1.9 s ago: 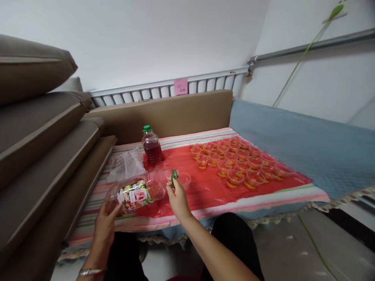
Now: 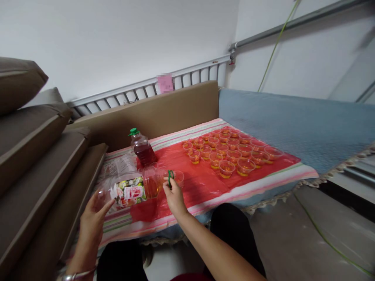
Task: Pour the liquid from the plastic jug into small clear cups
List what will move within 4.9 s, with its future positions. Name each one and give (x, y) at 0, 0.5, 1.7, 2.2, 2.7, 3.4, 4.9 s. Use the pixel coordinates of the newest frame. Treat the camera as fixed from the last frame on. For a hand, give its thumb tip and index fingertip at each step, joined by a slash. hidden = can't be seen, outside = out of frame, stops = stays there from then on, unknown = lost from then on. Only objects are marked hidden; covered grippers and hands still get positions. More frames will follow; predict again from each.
clear labeled plastic jug with green handle: (135, 190) (134, 190) (133, 191) (140, 193) (131, 201) (128, 202) (127, 200)
small clear plastic cup: (178, 180) (178, 180) (178, 180) (178, 180) (178, 180) (175, 183) (188, 167)
left hand: (114, 198)/(102, 188) (113, 197)/(100, 188) (111, 198)/(99, 189) (118, 206)/(120, 198) (121, 208)/(120, 203) (133, 202)/(112, 188) (134, 203)/(111, 189)
right hand: (165, 184)/(163, 182) (165, 184)/(163, 182) (164, 184)/(161, 183) (162, 175)/(160, 175) (129, 183)/(126, 183) (176, 184)/(174, 178) (185, 170)/(185, 164)

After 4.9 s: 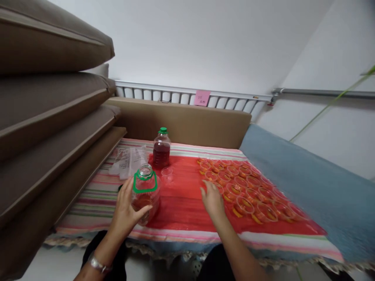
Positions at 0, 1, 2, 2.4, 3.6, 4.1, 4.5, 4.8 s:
clear labeled plastic jug with green handle: (145, 197) (146, 197) (136, 200) (136, 193) (146, 195) (143, 191) (145, 189) (147, 188)
small clear plastic cup: (207, 187) hidden hidden hidden (216, 191) stops
small clear plastic cup: (167, 176) (185, 199) stops
left hand: (149, 202)/(135, 178) (150, 204)/(136, 177) (124, 226)/(130, 225) (117, 215)/(129, 207) (123, 200)/(120, 196) (121, 192)/(118, 184) (124, 189)/(119, 180) (127, 186)/(121, 177)
right hand: (203, 189)/(202, 182) (186, 204)/(186, 198) (151, 158)/(150, 167) (161, 154)/(160, 158) (175, 202)/(173, 190) (176, 204)/(175, 192) (177, 202)/(176, 192) (178, 202)/(177, 192)

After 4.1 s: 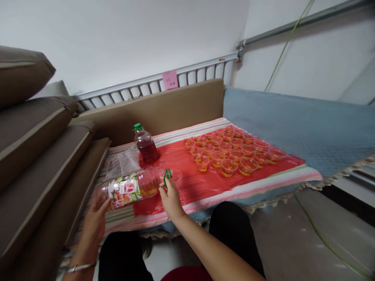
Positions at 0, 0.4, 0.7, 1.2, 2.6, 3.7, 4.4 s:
clear labeled plastic jug with green handle: (130, 188) (131, 186) (131, 184) (130, 182) (128, 183) (137, 185) (143, 178)
left hand: (111, 197)/(107, 191) (111, 193)/(106, 187) (112, 190)/(106, 184) (110, 187)/(103, 181) (107, 186)/(99, 180) (112, 201)/(119, 196) (136, 200)/(137, 195)
right hand: (162, 188)/(159, 178) (163, 186)/(160, 178) (164, 185)/(161, 178) (162, 184)/(160, 177) (161, 184)/(158, 178) (156, 169)/(153, 171) (125, 152)/(125, 157)

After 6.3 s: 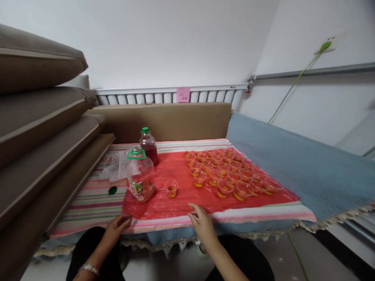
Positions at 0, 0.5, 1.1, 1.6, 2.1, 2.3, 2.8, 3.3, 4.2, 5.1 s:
clear labeled plastic jug with green handle: (140, 176) (140, 176) (140, 176) (140, 176) (140, 176) (140, 176) (140, 176) (142, 176) (144, 185) (145, 175)
small clear plastic cup: (171, 188) (185, 190) (208, 191) (207, 192) (207, 192) (207, 192) (207, 192) (207, 192) (209, 191) (194, 169)
left hand: (132, 219)/(132, 218) (120, 232)/(121, 229) (116, 231)/(120, 226) (120, 231)/(122, 214) (108, 186)/(81, 154) (107, 186)/(79, 156) (131, 176)/(116, 161) (148, 154)/(144, 150) (149, 177)/(143, 165) (141, 164)/(139, 156)
right hand: (191, 214)/(187, 205) (187, 195)/(184, 196) (208, 195)/(205, 196) (203, 215)/(205, 201) (166, 170)/(188, 141) (167, 171)/(188, 143) (205, 215)/(208, 199) unknown

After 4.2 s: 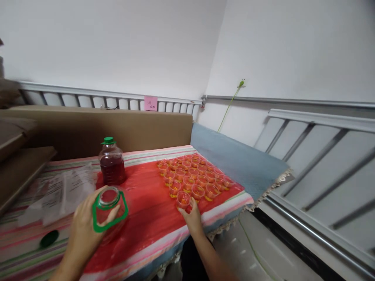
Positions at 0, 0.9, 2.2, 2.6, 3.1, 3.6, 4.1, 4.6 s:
clear labeled plastic jug with green handle: (110, 216) (110, 201) (105, 206) stops
small clear plastic cup: (185, 201) (171, 182) (108, 165) (106, 166) (105, 164) (103, 163) (91, 166) (132, 160)
left hand: (117, 204)/(108, 189) (105, 188)/(100, 177) (102, 190)/(97, 177) (101, 189)/(97, 177) (103, 189)/(97, 177) (104, 189)/(97, 177) (102, 189)/(96, 177) (98, 189)/(94, 176)
right hand: (181, 206)/(191, 196) (162, 184)/(171, 178) (106, 176)/(108, 158) (108, 173)/(105, 158) (110, 168)/(103, 156) (113, 165)/(102, 154) (106, 164)/(89, 156) (127, 169)/(133, 158)

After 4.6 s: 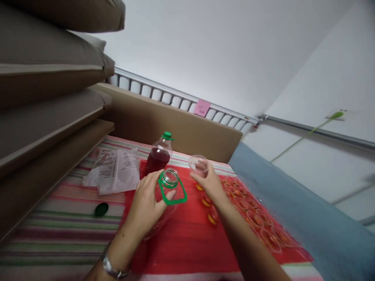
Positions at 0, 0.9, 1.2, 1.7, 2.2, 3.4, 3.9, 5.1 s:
clear labeled plastic jug with green handle: (159, 205) (169, 205) (170, 203) (165, 203) (161, 201) (157, 201) (157, 201) (161, 202)
small clear plastic cup: hidden (221, 213) (222, 211) (220, 195) (196, 167) (191, 164) (190, 162) (197, 162)
small clear plastic cup: (199, 166) (185, 190) stops
right hand: (189, 174)/(196, 163) (217, 223)/(225, 221) (213, 209)/(223, 209) (212, 193)/(220, 188) (188, 174)/(193, 156) (189, 169)/(185, 153) (191, 168)/(185, 150) (189, 169)/(195, 156)

